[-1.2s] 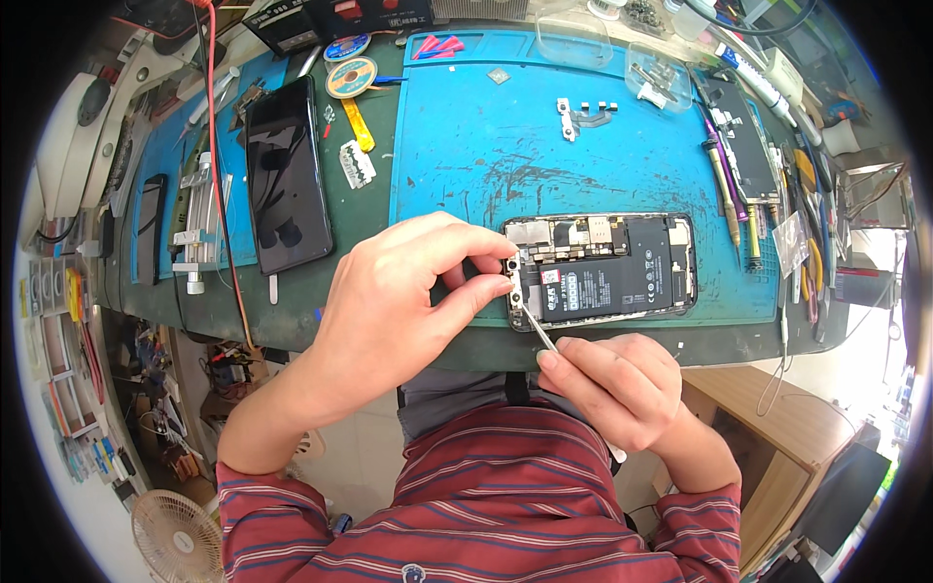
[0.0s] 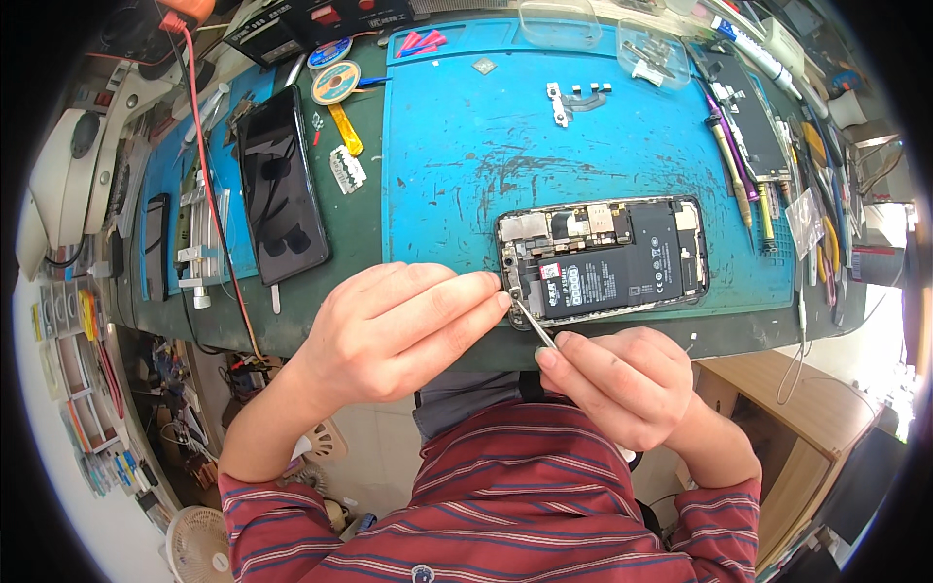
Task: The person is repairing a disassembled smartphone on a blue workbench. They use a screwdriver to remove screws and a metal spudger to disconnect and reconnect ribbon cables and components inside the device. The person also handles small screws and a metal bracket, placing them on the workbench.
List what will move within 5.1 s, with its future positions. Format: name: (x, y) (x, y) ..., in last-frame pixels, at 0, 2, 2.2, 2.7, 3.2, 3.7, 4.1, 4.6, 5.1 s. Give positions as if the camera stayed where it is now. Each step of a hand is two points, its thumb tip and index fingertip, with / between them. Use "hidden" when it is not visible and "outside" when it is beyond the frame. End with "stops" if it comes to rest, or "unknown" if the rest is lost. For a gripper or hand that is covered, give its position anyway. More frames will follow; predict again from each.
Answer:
metal tweezers: (551, 345) (569, 348) (602, 364) (751, 298) (648, 289) (647, 284) (647, 282) (650, 279) (652, 272)
left hand: (453, 327)/(493, 296) (458, 319)/(502, 279) (456, 316)/(499, 276) (444, 288)/(476, 245) (534, 347)/(546, 236) (532, 346)/(545, 241) (532, 340)/(553, 258) (536, 331)/(571, 280) (533, 337)/(557, 246)
right hand: (561, 365)/(551, 352) (545, 354)/(546, 321) (557, 369)/(570, 329) (714, 296)/(735, 244) (591, 334)/(609, 294) (587, 338)/(609, 292) (585, 337)/(611, 291) (585, 334)/(610, 285) (587, 330)/(612, 279)

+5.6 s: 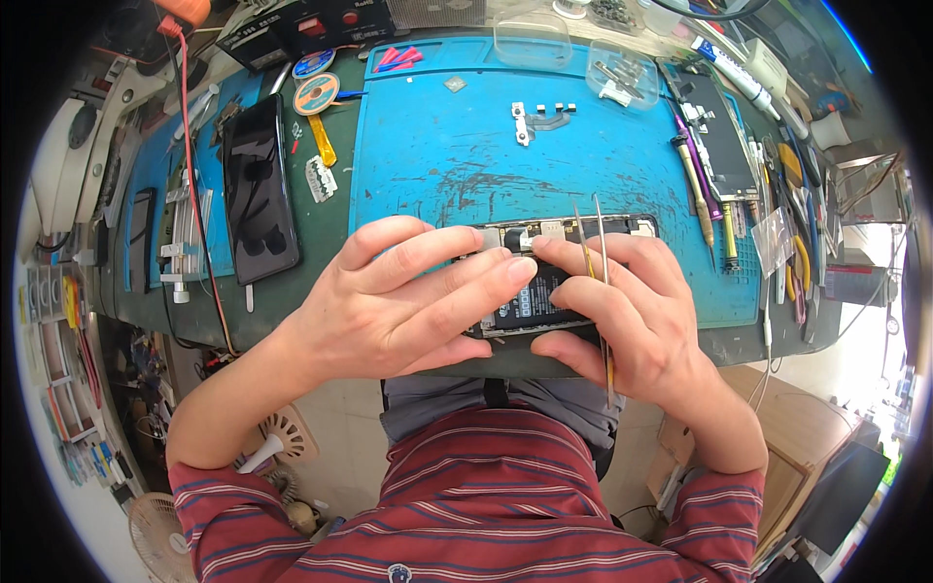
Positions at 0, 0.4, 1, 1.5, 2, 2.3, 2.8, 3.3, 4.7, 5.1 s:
metal tweezers: (601, 286) (600, 285) (594, 286) (602, 294) (623, 297) (626, 296) (592, 310) (611, 304) (623, 303) (611, 315)
left hand: (484, 345)/(510, 263) (483, 345)/(515, 269) (483, 345)/(511, 276) (490, 346)/(512, 273) (495, 344)/(519, 271) (498, 344)/(524, 268) (500, 345)/(522, 260) (492, 364)/(497, 229) (492, 356)/(503, 231) (487, 352)/(503, 236)
right hand: (538, 343)/(565, 295) (535, 343)/(567, 296) (534, 347)/(563, 297) (548, 331)/(563, 302) (560, 319)/(572, 301) (563, 318)/(576, 303) (565, 319)/(564, 314) (556, 319)/(566, 313) (545, 325)/(572, 314) (544, 327)/(567, 320)

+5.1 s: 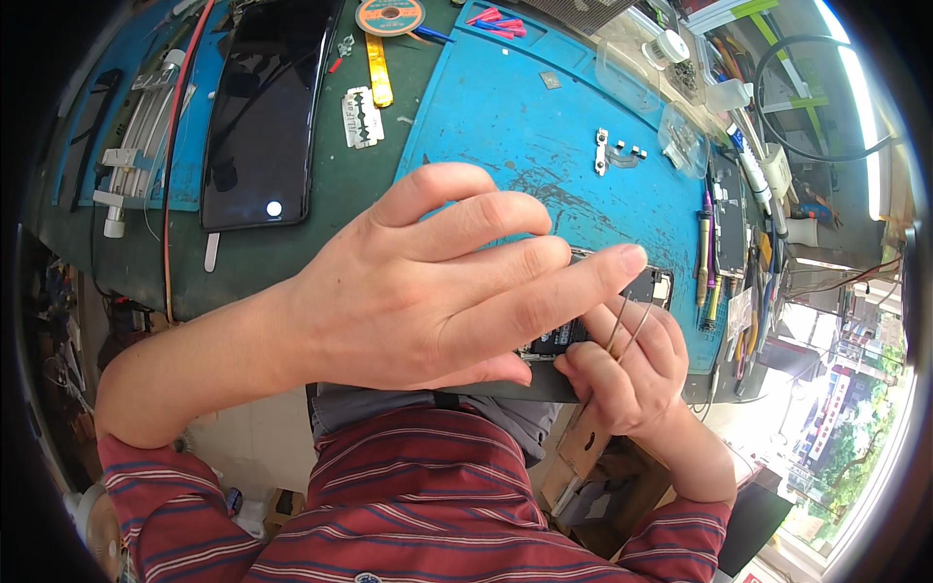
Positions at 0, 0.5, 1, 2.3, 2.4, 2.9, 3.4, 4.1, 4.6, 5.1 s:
metal tweezers: (617, 350) (612, 347) (608, 334) (728, 305) (730, 305) hidden hidden hidden hidden hidden
phone display assembly: (729, 213) (729, 213) (729, 213) (729, 213) (729, 213) (715, 201) (778, 247) (629, 158) (649, 223) (654, 233)
left hand: (509, 370)/(590, 267) (504, 364)/(582, 260) (509, 359)/(581, 253) (488, 339)/(590, 241) (485, 337)/(588, 248) (485, 322)/(594, 222) (528, 268)/(569, 103) (554, 110)/(585, 99) (576, 192)/(616, 167) (589, 205)/(627, 181)
right hand: (555, 350)/(581, 347) (545, 352)/(569, 337) (569, 335)/(563, 292) (749, 313)/(754, 283) (756, 311)/(762, 274) (711, 230)/(733, 219) (786, 270)/(774, 256) (699, 250)/(707, 227) (617, 300)/(649, 260) (568, 311)/(598, 258)

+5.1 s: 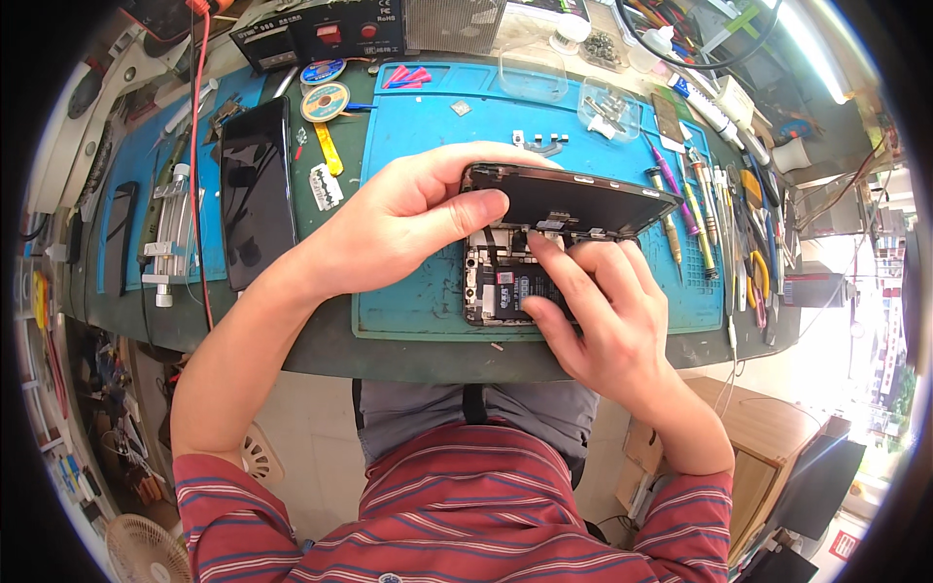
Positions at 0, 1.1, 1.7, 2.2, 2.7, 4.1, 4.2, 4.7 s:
left hand: (501, 201)/(541, 168) (521, 195)/(562, 155) (520, 198)/(562, 158) (524, 195)/(564, 157) (527, 194)/(569, 157) stops
right hand: (537, 298)/(537, 243) (549, 293)/(546, 246) (550, 297)/(545, 250) (547, 297)/(544, 249) (547, 298)/(544, 252) (555, 290)/(546, 262) stops

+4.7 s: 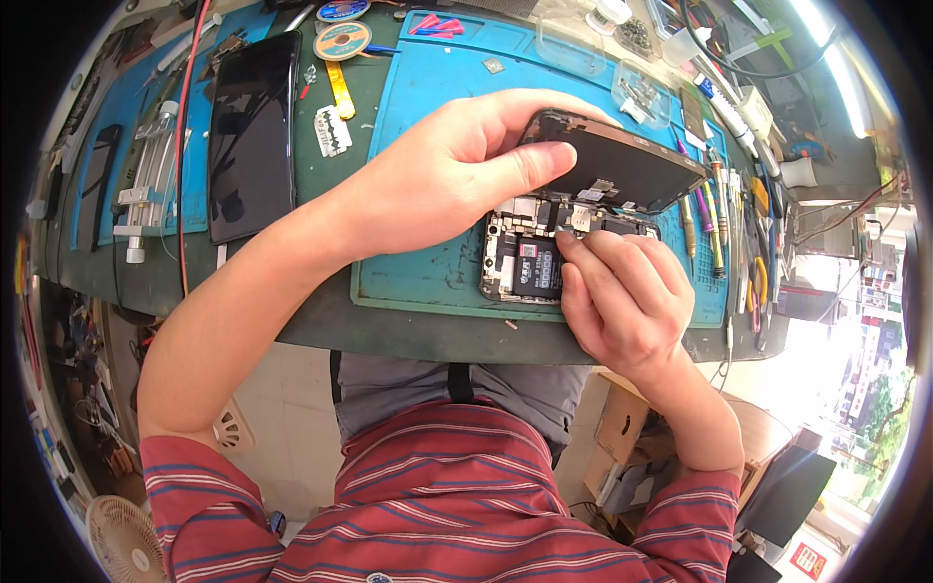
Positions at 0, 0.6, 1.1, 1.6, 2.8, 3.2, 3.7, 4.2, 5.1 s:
phone display assembly: (612, 162) (613, 162) (612, 166) (616, 172) (617, 175) (617, 174) (618, 181) stops
left hand: (575, 163)/(610, 129) (574, 163)/(611, 129) (560, 162)/(602, 130) (554, 166)/(599, 133) (558, 173)/(602, 139) (553, 172)/(600, 140) (559, 182)/(600, 148) unknown
right hand: (573, 265)/(568, 236) (576, 266)/(570, 237) (608, 268)/(610, 234) (607, 246)/(613, 218) (603, 241)/(609, 191) (607, 247)/(615, 200) (606, 247)/(613, 203) (606, 248)/(609, 205) (606, 238)/(611, 191)

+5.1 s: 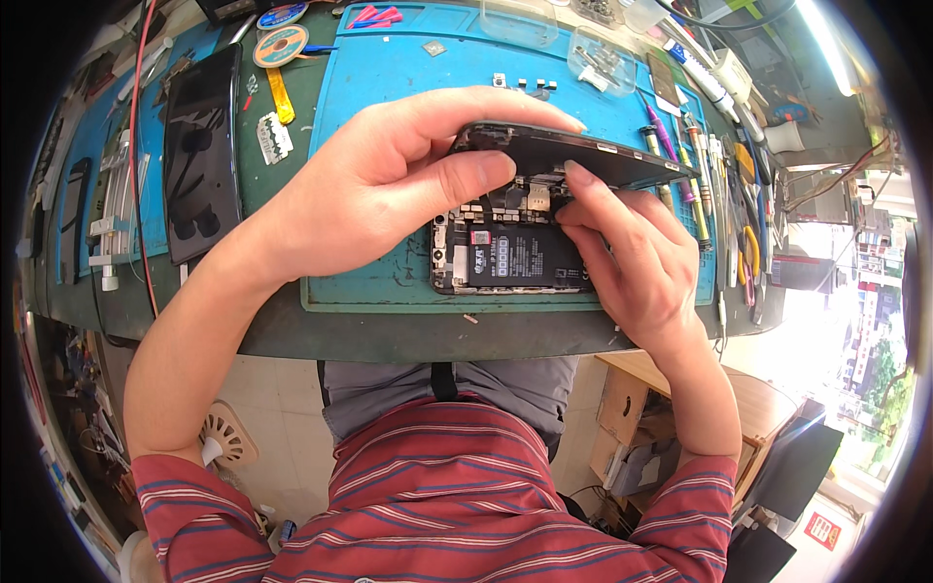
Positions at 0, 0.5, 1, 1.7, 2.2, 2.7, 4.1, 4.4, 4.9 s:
right hand: (573, 216)/(567, 164) (585, 237)/(569, 178) (583, 263)/(541, 224) (589, 267)/(543, 220) (576, 266)/(569, 229) (573, 265)/(569, 230) (504, 230)/(510, 212) stops

